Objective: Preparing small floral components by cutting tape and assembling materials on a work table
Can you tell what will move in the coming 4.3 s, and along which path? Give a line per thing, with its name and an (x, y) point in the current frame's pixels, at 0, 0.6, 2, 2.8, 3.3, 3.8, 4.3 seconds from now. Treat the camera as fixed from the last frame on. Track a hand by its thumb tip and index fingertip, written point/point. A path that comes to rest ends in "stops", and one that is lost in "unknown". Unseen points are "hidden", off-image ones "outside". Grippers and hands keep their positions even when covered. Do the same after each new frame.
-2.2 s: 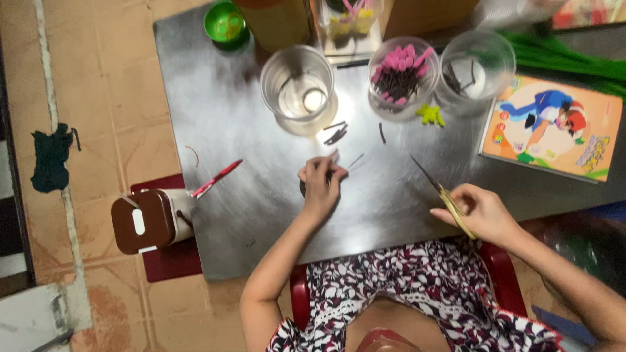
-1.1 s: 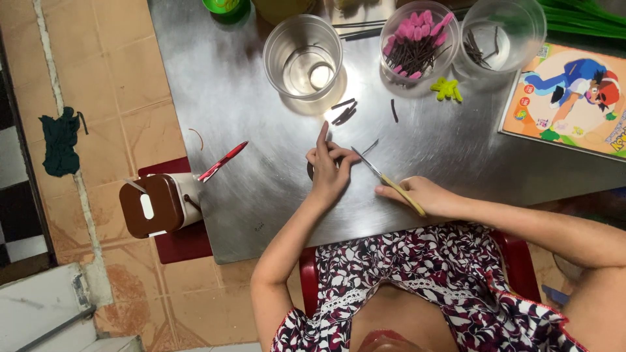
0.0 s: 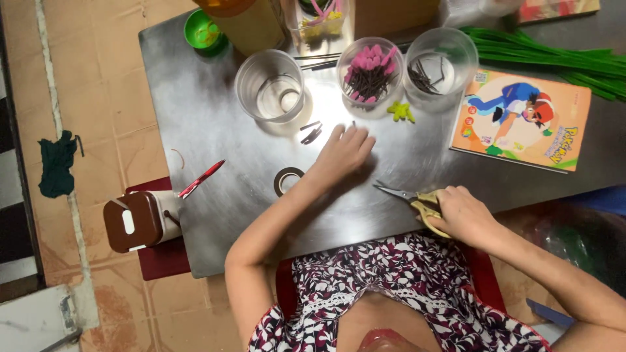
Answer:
yellow-handled scissors: (416, 201) (422, 190) (405, 158) stops
orange Pokémon notebook: (520, 119) (520, 119) (528, 117) (534, 110) (532, 111) (531, 122) (525, 116)
left hand: (368, 142)/(366, 144) (393, 116)/(396, 118) (538, 169)/(519, 111) (527, 150)/(513, 114) (525, 152)/(514, 113) (516, 163)/(502, 130) (386, 175)/(384, 174)
right hand: (427, 225)/(441, 206) (430, 209)/(440, 184) (556, 167)/(580, 160) (531, 145)/(539, 124) (533, 143)/(542, 135) (538, 177)/(550, 164) (453, 158)/(453, 147)

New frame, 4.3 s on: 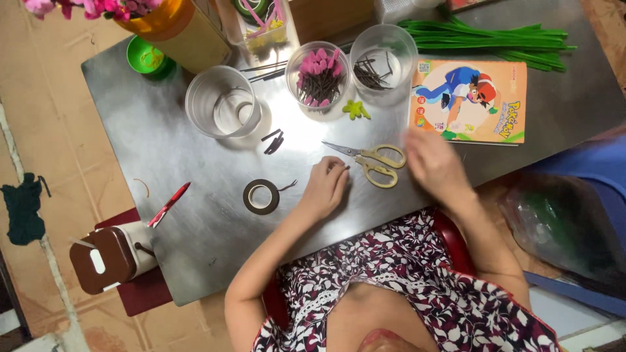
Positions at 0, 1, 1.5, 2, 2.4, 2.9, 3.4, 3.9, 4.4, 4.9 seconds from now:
brown floral tape roll: (260, 197) (260, 197) (252, 190) (260, 182) (261, 187) (250, 204) stops
left hand: (348, 173)/(347, 172) (339, 197)/(319, 172) (286, 188)/(285, 186) (277, 176)/(248, 159) (279, 186)/(257, 168) (247, 208)/(249, 184) (311, 170)/(319, 163) (308, 176)/(316, 158) (305, 172)/(314, 167) (309, 174)/(311, 170)
right hand: (406, 149)/(403, 138) (335, 178)/(329, 175) (327, 170)/(322, 164) (279, 184)/(273, 173) (283, 179)/(281, 170) (294, 174)/(292, 167) (388, 103)/(378, 97) (427, 77)/(426, 86) (455, 64)/(441, 67) (443, 62)/(432, 69)

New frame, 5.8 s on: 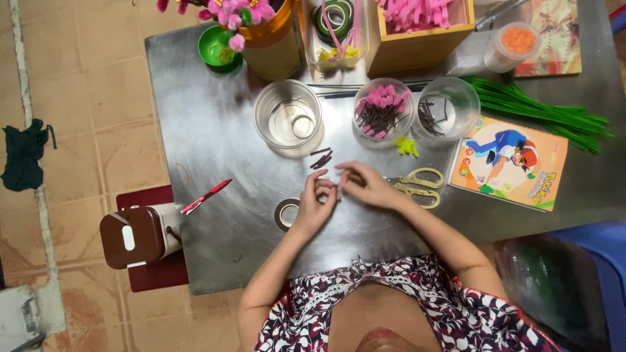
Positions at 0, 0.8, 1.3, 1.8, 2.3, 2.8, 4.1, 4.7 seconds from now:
thin brown taped stem: hidden (341, 184) (339, 185) (337, 185) (333, 185) (332, 195) (332, 183) (331, 186)
left hand: (335, 190)/(326, 168) (337, 189)/(338, 189) (341, 192)/(335, 177) (340, 192)/(336, 180) (332, 188)/(333, 181) (330, 191)/(331, 187) (331, 184)/(331, 182) (330, 183)/(329, 181)
right hand: (339, 185)/(332, 165) (340, 176)/(341, 171) (329, 187)/(330, 175) (340, 181)/(345, 170) (367, 199)/(358, 189) (371, 172)/(361, 156) (333, 190)/(331, 178) (331, 187)/(329, 181)

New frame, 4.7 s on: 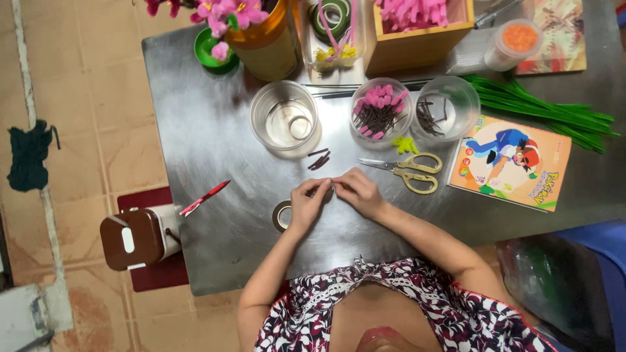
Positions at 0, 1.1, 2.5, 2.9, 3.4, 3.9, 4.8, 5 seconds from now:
left hand: (331, 179)/(331, 178) (331, 178)/(330, 180) (330, 181)/(331, 182) (332, 182)/(332, 182) (331, 184)/(330, 185) (333, 183)/(335, 178) (343, 186)/(340, 180) (345, 188)/(342, 184)

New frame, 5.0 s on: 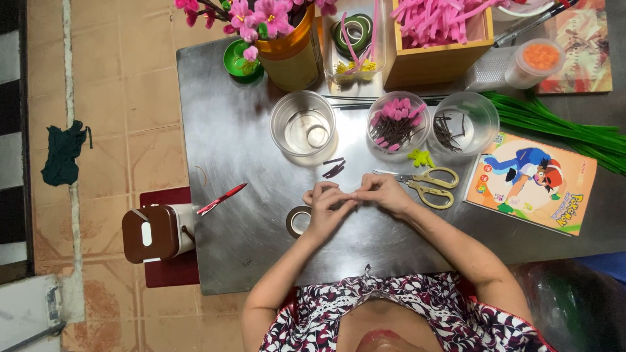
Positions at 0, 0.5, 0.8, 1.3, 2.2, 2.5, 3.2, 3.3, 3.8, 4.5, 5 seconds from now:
thin brown taped stem: (353, 195) (346, 190) (348, 190) (348, 190) (348, 191) (349, 189) (344, 186) (346, 186) (347, 188) (357, 184) (358, 180)
right hand: (353, 196)/(354, 192) (348, 192)/(342, 183) (347, 191)/(345, 187) (345, 189)/(349, 186) (343, 194)/(348, 177) (348, 189)/(346, 184) (345, 189)/(340, 185) (345, 189)/(344, 185) (344, 189)/(349, 184) (348, 184)/(358, 184) (350, 185)/(355, 182)

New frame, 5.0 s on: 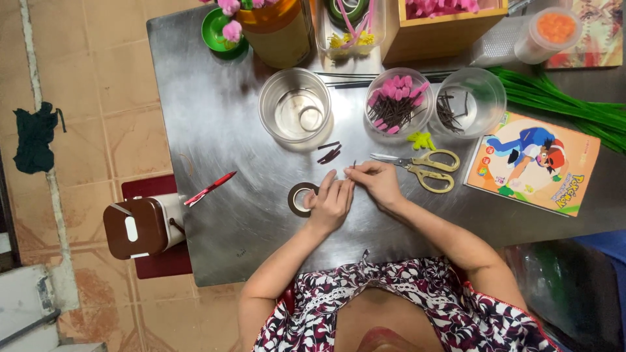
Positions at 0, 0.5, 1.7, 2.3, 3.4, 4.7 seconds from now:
yellow-handled scissors: (419, 166) (420, 166) (404, 215) (375, 214) (413, 220) (425, 175)
thin brown taped stem: (353, 166) (357, 173) (356, 174) (360, 176) (373, 181) hidden
left hand: (353, 185)/(351, 177) (353, 186)/(350, 184) (346, 179)/(325, 155) (352, 184)/(329, 154) (367, 172)/(365, 177) (324, 154)/(318, 146)
right hand: (345, 170)/(350, 167) (423, 183)/(425, 166) (398, 230)/(406, 227) (365, 224)/(392, 240) (420, 240)/(431, 220) (431, 189)/(438, 173)

